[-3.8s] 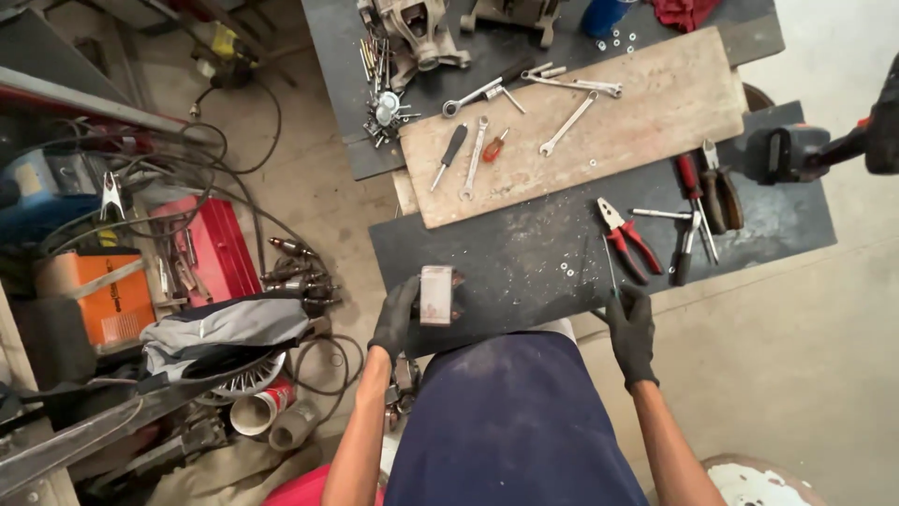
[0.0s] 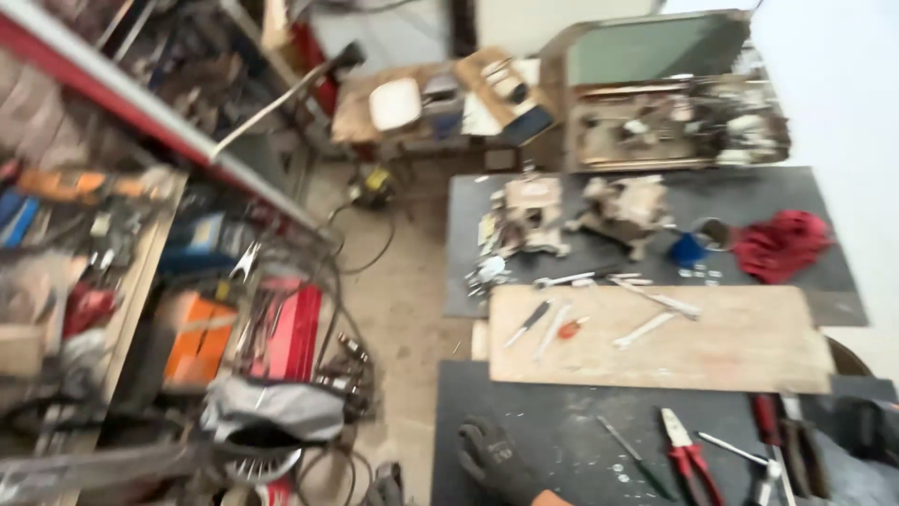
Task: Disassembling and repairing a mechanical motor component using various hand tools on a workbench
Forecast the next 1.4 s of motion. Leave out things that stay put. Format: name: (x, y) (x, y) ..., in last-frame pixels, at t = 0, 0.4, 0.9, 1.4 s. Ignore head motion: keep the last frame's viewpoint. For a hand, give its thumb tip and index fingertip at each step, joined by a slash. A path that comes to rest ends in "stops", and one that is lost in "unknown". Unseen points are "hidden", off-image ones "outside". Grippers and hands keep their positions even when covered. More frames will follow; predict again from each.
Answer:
blue metal cup: (697, 245) (697, 245) (687, 243) (735, 199)
left hand: (390, 459)/(389, 462) (502, 362)/(482, 349) (581, 326)/(569, 310) (568, 316)/(554, 307)
right hand: (463, 450)/(461, 430) (699, 392)/(691, 389) (717, 220)/(717, 233) (754, 174)/(764, 192)

